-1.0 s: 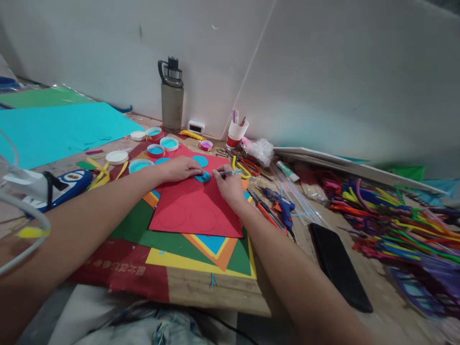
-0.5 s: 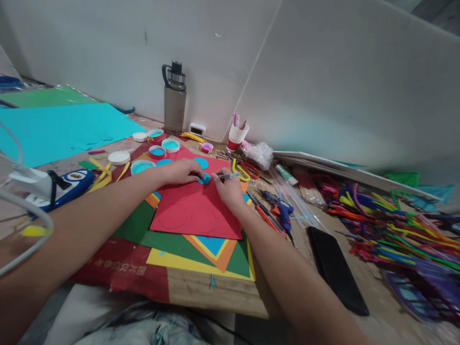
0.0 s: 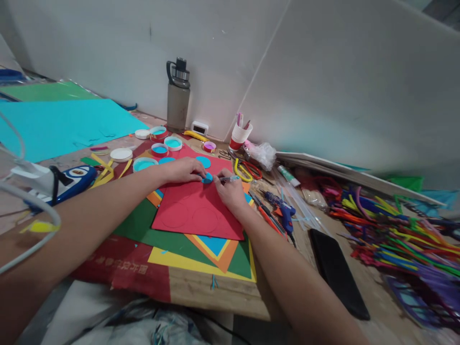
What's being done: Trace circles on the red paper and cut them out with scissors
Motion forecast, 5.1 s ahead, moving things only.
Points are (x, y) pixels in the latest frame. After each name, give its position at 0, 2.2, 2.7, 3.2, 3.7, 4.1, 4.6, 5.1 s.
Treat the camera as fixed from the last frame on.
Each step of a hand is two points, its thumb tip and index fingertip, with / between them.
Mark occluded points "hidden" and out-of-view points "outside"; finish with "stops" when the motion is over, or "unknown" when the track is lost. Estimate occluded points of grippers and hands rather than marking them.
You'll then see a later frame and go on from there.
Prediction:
small blue paper circle: (207, 178) (207, 178) (207, 176) (207, 175) (208, 177) (207, 177) (203, 176) (198, 176)
gray and teal pen: (229, 179) (237, 176) (230, 161) (222, 158) (228, 162) (230, 162) (221, 157) (209, 158)
left hand: (201, 178)/(205, 179) (197, 180)/(208, 182) (195, 181)/(205, 184) (195, 182)/(203, 184) (196, 183)/(207, 180) (202, 190)/(204, 188) (214, 198)/(204, 193) (222, 216)/(209, 189)
right hand: (214, 175)/(216, 182) (219, 173)/(220, 179) (212, 162)/(214, 167) (207, 163)/(208, 166) (215, 166)/(216, 171) (215, 166)/(217, 172) (206, 162)/(207, 166) (201, 164)/(201, 168)

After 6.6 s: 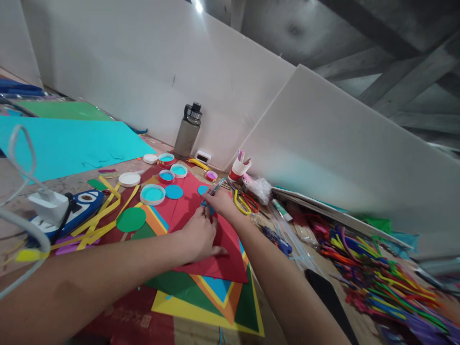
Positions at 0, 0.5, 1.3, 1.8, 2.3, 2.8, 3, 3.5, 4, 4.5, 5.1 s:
small blue paper circle: (205, 205) (208, 206) (211, 209) (208, 200) (206, 202) (206, 209) (207, 209) (211, 208) (212, 206) (210, 189) (194, 200)
gray and teal pen: (215, 190) (224, 187) (238, 206) (222, 208) (218, 207) (225, 213) (229, 215) (245, 214) (245, 213) (245, 212) (241, 212)
left hand: (228, 252)/(213, 218) (229, 250)/(213, 219) (207, 202)/(210, 207) (212, 192)/(210, 203) (210, 192)/(206, 203) (211, 193)/(209, 205) (210, 193)/(210, 205) (209, 205)/(209, 204) (211, 211)/(214, 206) (216, 198)/(215, 185) (193, 207)/(200, 192)
right hand: (205, 195)/(206, 199) (210, 193)/(211, 197) (221, 201)/(222, 208) (207, 205)/(206, 207) (205, 204)/(205, 208) (209, 210)/(210, 214) (212, 211)/(214, 217) (226, 206)/(226, 212) (229, 205)/(228, 211) stops

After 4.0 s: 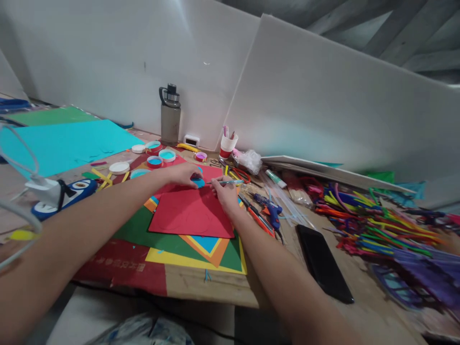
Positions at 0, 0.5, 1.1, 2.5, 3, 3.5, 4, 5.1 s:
small blue paper circle: (198, 182) (192, 167) (180, 179) stops
gray and teal pen: (229, 183) (229, 182) (224, 183) (228, 184) (251, 178) (257, 171) (253, 173) (252, 175)
left hand: (197, 187)/(201, 183) (197, 173)/(199, 162) (180, 185)/(186, 172) (182, 185)/(183, 182) (178, 182)/(183, 183) stops
right hand: (212, 178)/(213, 184) (214, 177)/(215, 182) (213, 178)/(214, 183) (212, 178)/(214, 183) (238, 166)/(238, 172) (243, 161)/(244, 168) (244, 164)/(239, 177) (239, 169)/(234, 180)

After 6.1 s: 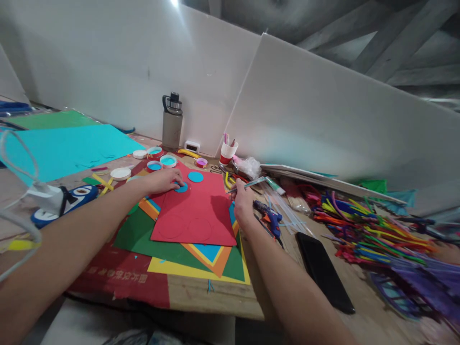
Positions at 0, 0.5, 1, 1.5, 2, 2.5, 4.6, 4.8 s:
gray and teal pen: (251, 184) (251, 186) (248, 187) (243, 187) (216, 178) (204, 179) (191, 187) (194, 185)
right hand: (238, 178)/(233, 189) (238, 177)/(232, 187) (235, 176)/(229, 185) (225, 181)/(225, 184) (198, 178)/(199, 181) (190, 179)/(190, 182) (183, 188)/(183, 193) (180, 186)/(181, 191)

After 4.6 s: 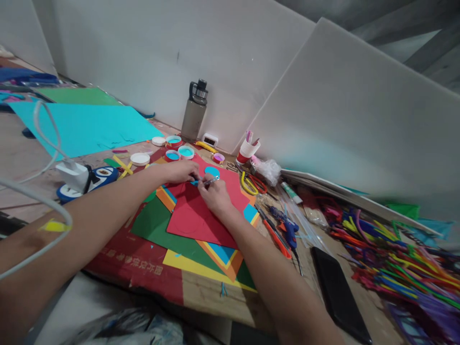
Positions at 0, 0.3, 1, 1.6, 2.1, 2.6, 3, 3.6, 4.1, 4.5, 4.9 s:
gray and teal pen: (209, 181) (212, 180) (212, 184) (222, 180) (226, 175) (212, 164) (211, 163) (216, 167) (220, 172) (209, 164) (202, 161)
right hand: (200, 181)/(200, 186) (198, 178)/(198, 183) (198, 182)/(198, 186) (208, 180)/(208, 186) (213, 172)/(212, 178) (200, 166)/(201, 171) (200, 167)/(199, 171) (205, 170)/(205, 174) (209, 174)/(208, 179) (200, 165)/(200, 170) (197, 167)/(198, 169)

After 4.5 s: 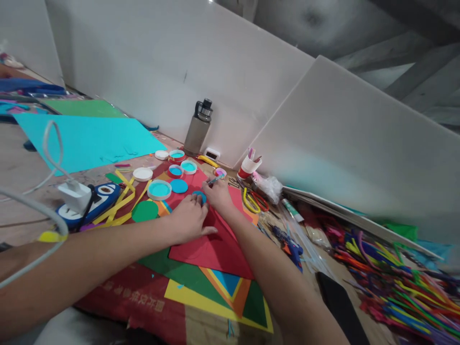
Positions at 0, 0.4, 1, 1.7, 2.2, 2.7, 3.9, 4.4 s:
gray and teal pen: (214, 181) (207, 178) (197, 180) (235, 197) (210, 201) (209, 200) (241, 202) (241, 202)
left hand: (218, 230)/(205, 205) (218, 233)/(205, 206) (217, 234)/(206, 209) (198, 194)/(197, 196) (196, 189)/(196, 191) (198, 191)/(198, 192) (198, 199)/(206, 198) (202, 202)/(206, 192)
right hand: (205, 182)/(205, 187) (202, 184)/(203, 186) (191, 188)/(193, 192) (216, 192)/(215, 196) (197, 196)/(194, 196) (196, 197)/(193, 196) (224, 192)/(222, 196) (226, 191)/(223, 196)

